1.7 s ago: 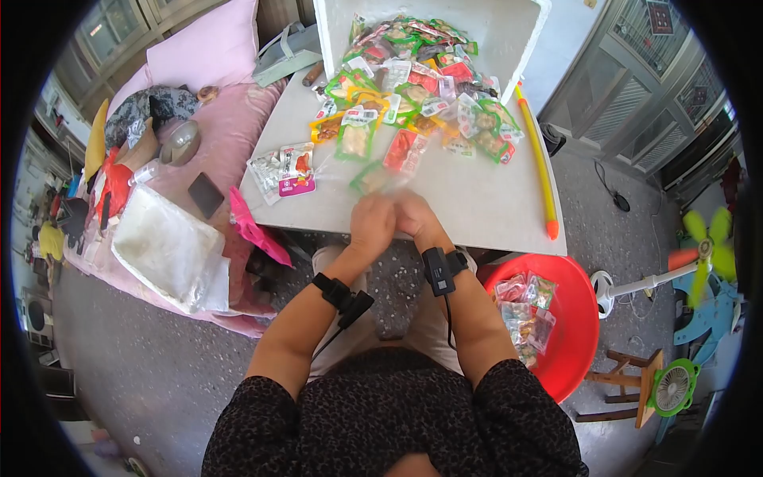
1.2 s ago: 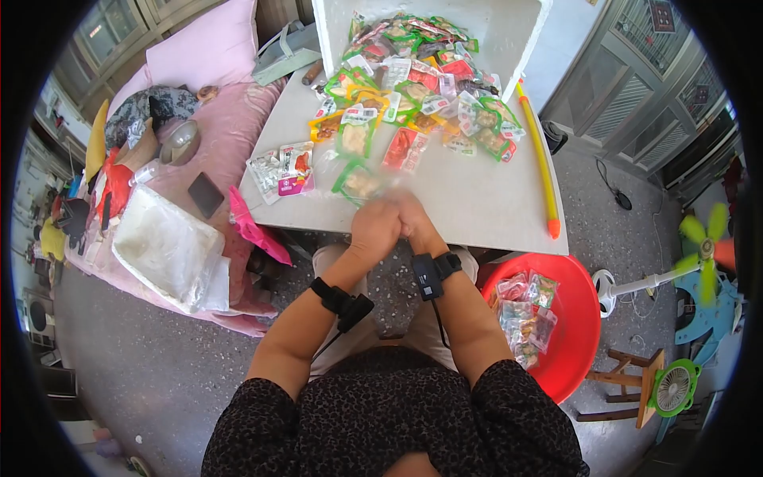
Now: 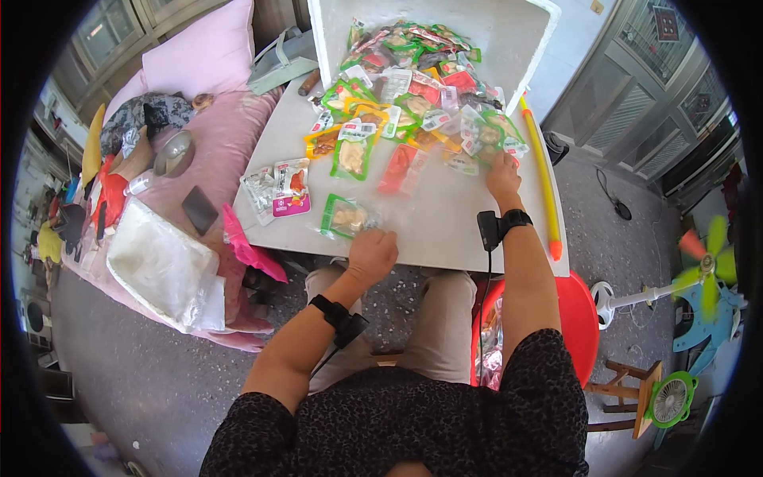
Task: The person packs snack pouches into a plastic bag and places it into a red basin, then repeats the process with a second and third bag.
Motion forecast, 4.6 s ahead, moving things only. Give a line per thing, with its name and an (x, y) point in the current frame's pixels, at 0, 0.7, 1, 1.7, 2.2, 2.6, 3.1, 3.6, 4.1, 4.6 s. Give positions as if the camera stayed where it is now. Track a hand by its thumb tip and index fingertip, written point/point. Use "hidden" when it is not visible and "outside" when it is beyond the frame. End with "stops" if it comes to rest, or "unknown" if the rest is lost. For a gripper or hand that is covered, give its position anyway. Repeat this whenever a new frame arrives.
clear plastic bag: (353, 219) (354, 219) (355, 220) (359, 222) (358, 224) (362, 229) (366, 230) (361, 226) (355, 216) (357, 214)
green snack pouch: (348, 218) (349, 220) (349, 221) (350, 223) (350, 225) (350, 229) (348, 231) (337, 230) (332, 223) (335, 220)
green snack pouch: (489, 150) (486, 186) (462, 207) (425, 230) (423, 244) (432, 237) (408, 236) (382, 226) (366, 214) (354, 215)
left hand: (392, 245)/(392, 239) (393, 244)/(389, 244) (392, 246)/(388, 243) (390, 233)/(391, 230) (387, 236)/(388, 233) (402, 243)/(398, 240) (406, 260)/(403, 256) (399, 254)/(401, 246) (391, 255)/(392, 252) (390, 254)/(391, 249)
right hand: (496, 169)/(499, 154) (499, 198)/(497, 197) (470, 224)/(468, 223) (420, 247)/(422, 241) (439, 229)/(435, 222) (440, 234)/(440, 225) (427, 243)/(419, 233) (398, 232)/(394, 218) (389, 226)/(384, 223) (384, 220)/(378, 218)

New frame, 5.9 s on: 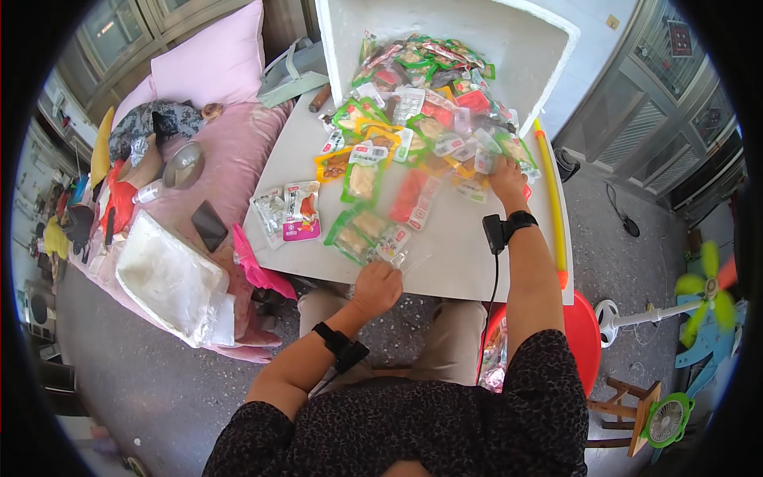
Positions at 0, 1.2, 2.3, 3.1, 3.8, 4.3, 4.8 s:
clear plastic bag: (368, 237) (371, 274) (368, 288) (369, 291) (370, 286) (369, 284) (373, 308)
green snack pouch: (351, 240) (356, 259) (353, 267) (353, 269) (351, 274) hidden hidden
green snack pouch: (376, 228) (374, 241) (371, 249) (370, 249) (367, 253) hidden hidden
green snack pouch: (513, 153) (447, 286) (448, 279) (399, 277) (378, 271) hidden hidden
left hand: (398, 281)/(395, 281) (413, 281)/(409, 279) (411, 288)/(408, 288) (417, 296)/(414, 295) (411, 299)/(410, 296) (391, 310)/(397, 297) (358, 273)/(361, 269)
right hand: (497, 174)/(501, 159) (440, 281)/(442, 267) (451, 277)/(446, 269) (414, 282)/(406, 272) (397, 267)/(390, 260) (414, 280)/(410, 277) (457, 275)/(462, 257)

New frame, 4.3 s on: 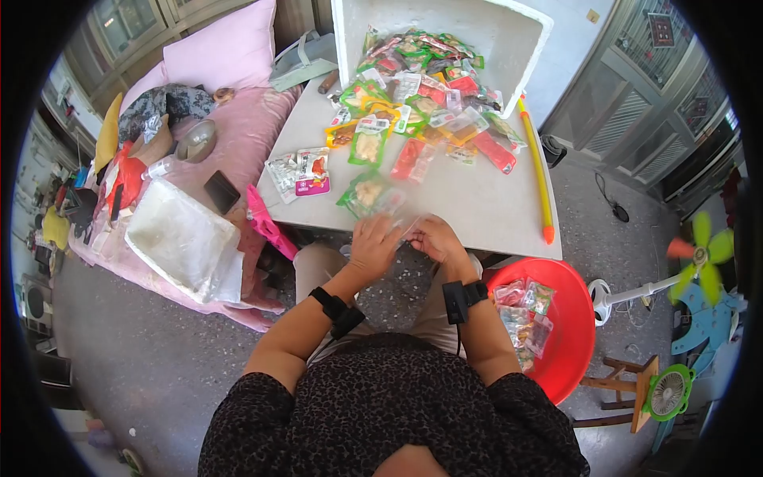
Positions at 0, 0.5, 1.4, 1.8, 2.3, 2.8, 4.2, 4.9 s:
clear plastic bag: (379, 203) (386, 201) (417, 281) (504, 288) (526, 327) (526, 334) stops
left hand: (395, 246)/(401, 230) (370, 196)/(372, 195) (397, 256)/(403, 255) (376, 262)/(379, 264) (339, 270)/(340, 263) (339, 270)/(338, 265) (201, 257)/(198, 259) (198, 256)/(196, 257)
right hand: (415, 222)/(411, 220) (452, 206)/(456, 194) (427, 277)/(428, 268) (496, 292)/(499, 289) (514, 331)/(515, 333) (559, 338)/(559, 338) (447, 273)/(448, 266) (449, 273)/(450, 267)

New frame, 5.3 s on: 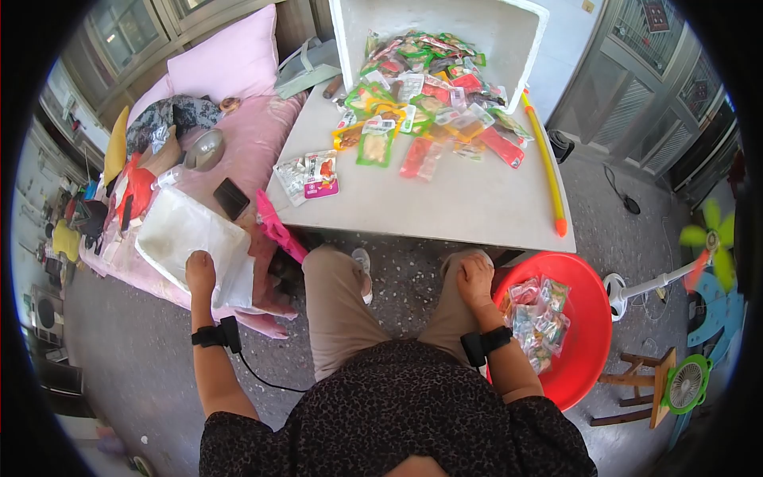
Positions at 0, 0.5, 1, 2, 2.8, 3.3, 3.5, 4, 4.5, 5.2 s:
clear plastic bag: (224, 272) (279, 226) (386, 248) (357, 262) (356, 263) (362, 266) (354, 233) (368, 194) (370, 196) (390, 194)
red snack pouch: (421, 157) (421, 157) (421, 157) (421, 157) (421, 157) (421, 157) (421, 157) (420, 158) (430, 152) (467, 193)
left hand: (206, 254)/(205, 256) (250, 221)/(257, 222) (325, 221)/(330, 225) (394, 281)/(385, 275) (381, 275)/(379, 276) (377, 271)/(377, 266) (355, 245)/(354, 235) (380, 210)/(379, 211) (385, 211)/(382, 209) (405, 208)/(401, 207)
right hand: (462, 269)/(463, 263) (450, 265)/(452, 260) (442, 245)/(428, 241) (392, 262)/(389, 269) (390, 265)/(391, 273) (392, 260)/(391, 264) (395, 241)/(391, 243) (415, 178)/(422, 164) (436, 167)/(439, 162) (489, 203)/(486, 208)

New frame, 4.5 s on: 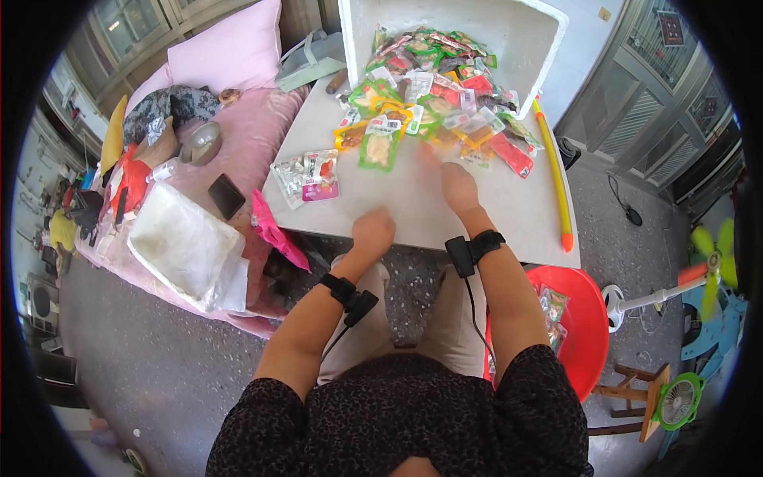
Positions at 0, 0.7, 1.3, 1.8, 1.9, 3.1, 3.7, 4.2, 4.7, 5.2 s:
clear plastic bag: (372, 203) (393, 201) (403, 208) (402, 207) (399, 204) (388, 199) (393, 209) (395, 209) (389, 207) (389, 209)
red snack pouch: (436, 157) (476, 205) (448, 216) (410, 206) (400, 201) (390, 196) (392, 206) (394, 206) (390, 204) (385, 205)
red snack pouch: (510, 155) (510, 155) (510, 155) (510, 155) (510, 155) (508, 155) (465, 236) (473, 223) (451, 234) (446, 231)
left hand: (387, 219)/(384, 216) (409, 217)/(404, 215) (431, 224)/(428, 224) (431, 233)/(428, 232) (425, 229)/(423, 227) (416, 227)/(414, 227) (423, 228)/(423, 223) stops
right hand: (443, 174)/(446, 168) (499, 218)/(495, 222) (466, 223)/(463, 223) (435, 218)/(432, 218) (433, 211)/(429, 210) (521, 176)/(524, 174) (493, 232)/(490, 229) (495, 239)/(496, 235) (475, 259)/(476, 255) (469, 255)/(469, 252)

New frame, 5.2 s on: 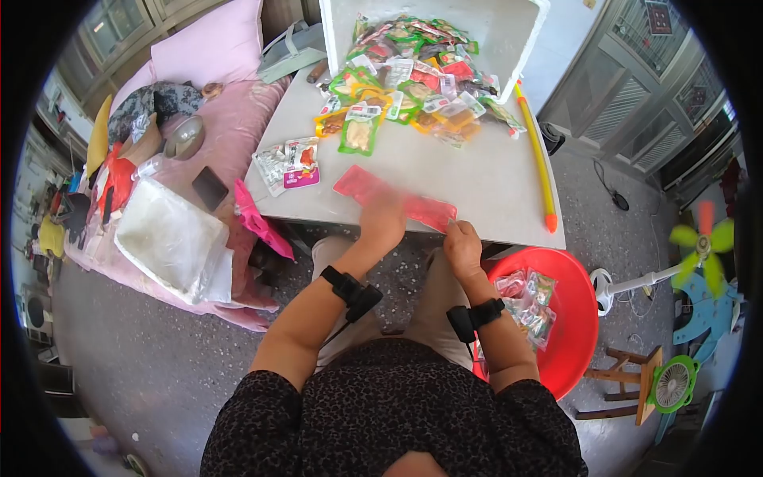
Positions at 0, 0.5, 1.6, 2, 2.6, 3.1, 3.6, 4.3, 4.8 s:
red snack pouch: (364, 187) (347, 198) stops
red snack pouch: (426, 211) (382, 187) (366, 172) (364, 171) (364, 168) (365, 166) (365, 172) (370, 181) (374, 182)
red snack pouch: hidden hidden hidden hidden hidden hidden (478, 154) (436, 220) (377, 208)
left hand: (399, 209)/(401, 201) (406, 213)/(403, 210) (400, 218)/(399, 214) (400, 218)/(401, 214) (399, 218)/(402, 212) (401, 217)/(400, 215) (400, 218)/(400, 214) (409, 210)/(406, 207) (413, 223)/(411, 222)
right hand: (451, 236)/(451, 233) (413, 211)/(408, 203) (458, 168)/(458, 163) (458, 151)/(459, 158) (454, 130)/(458, 131) (448, 125)/(450, 117) (497, 165)/(498, 163) (466, 220)/(467, 216) (416, 212)/(416, 213)

